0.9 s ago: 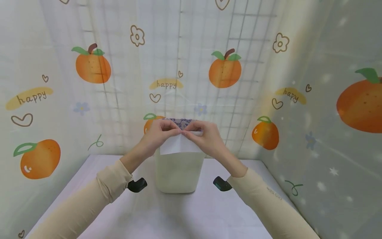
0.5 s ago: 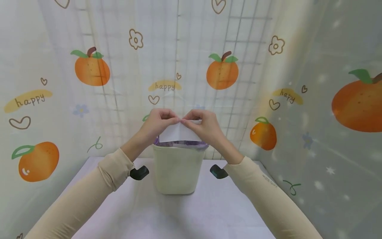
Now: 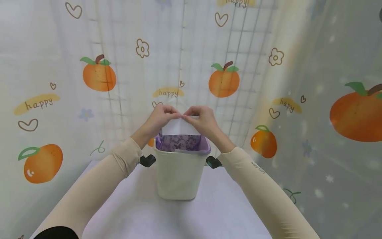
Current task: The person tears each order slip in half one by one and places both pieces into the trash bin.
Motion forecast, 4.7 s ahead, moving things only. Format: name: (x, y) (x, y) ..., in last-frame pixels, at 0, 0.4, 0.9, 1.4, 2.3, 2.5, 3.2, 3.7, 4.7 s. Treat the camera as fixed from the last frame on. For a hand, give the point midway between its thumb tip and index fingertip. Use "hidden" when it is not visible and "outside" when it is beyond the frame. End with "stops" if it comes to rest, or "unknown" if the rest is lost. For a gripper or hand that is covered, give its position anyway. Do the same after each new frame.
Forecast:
white paper order slip: (180, 127) (181, 123) (182, 121) (179, 124) (184, 135) hidden hidden hidden hidden
left hand: (193, 116) (193, 113) (195, 112) (195, 123) (191, 125) (189, 122) (171, 119) (157, 129) (151, 157)
right hand: (195, 116) (196, 114) (197, 112) (195, 109) (201, 112) (206, 113) (228, 122) (234, 136) (238, 165)

